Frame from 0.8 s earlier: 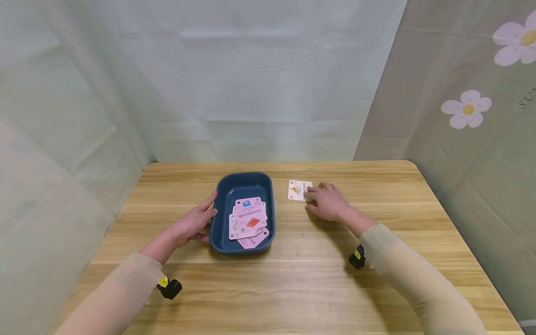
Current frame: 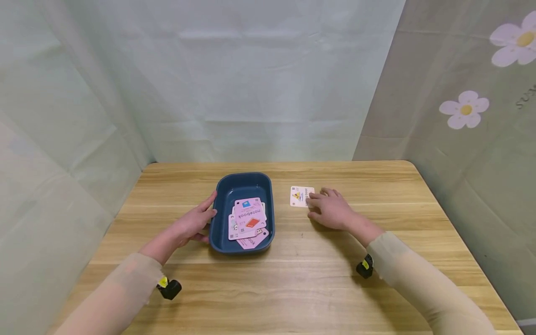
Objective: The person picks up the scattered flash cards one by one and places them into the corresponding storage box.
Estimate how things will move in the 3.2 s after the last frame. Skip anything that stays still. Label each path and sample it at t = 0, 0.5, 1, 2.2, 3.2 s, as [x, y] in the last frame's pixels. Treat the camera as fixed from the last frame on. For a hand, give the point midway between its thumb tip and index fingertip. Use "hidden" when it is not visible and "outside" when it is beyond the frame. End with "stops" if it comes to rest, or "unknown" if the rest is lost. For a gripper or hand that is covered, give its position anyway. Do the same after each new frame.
white flash card with yellow picture: [302, 196] [304, 199] hidden [306, 207] [306, 207]

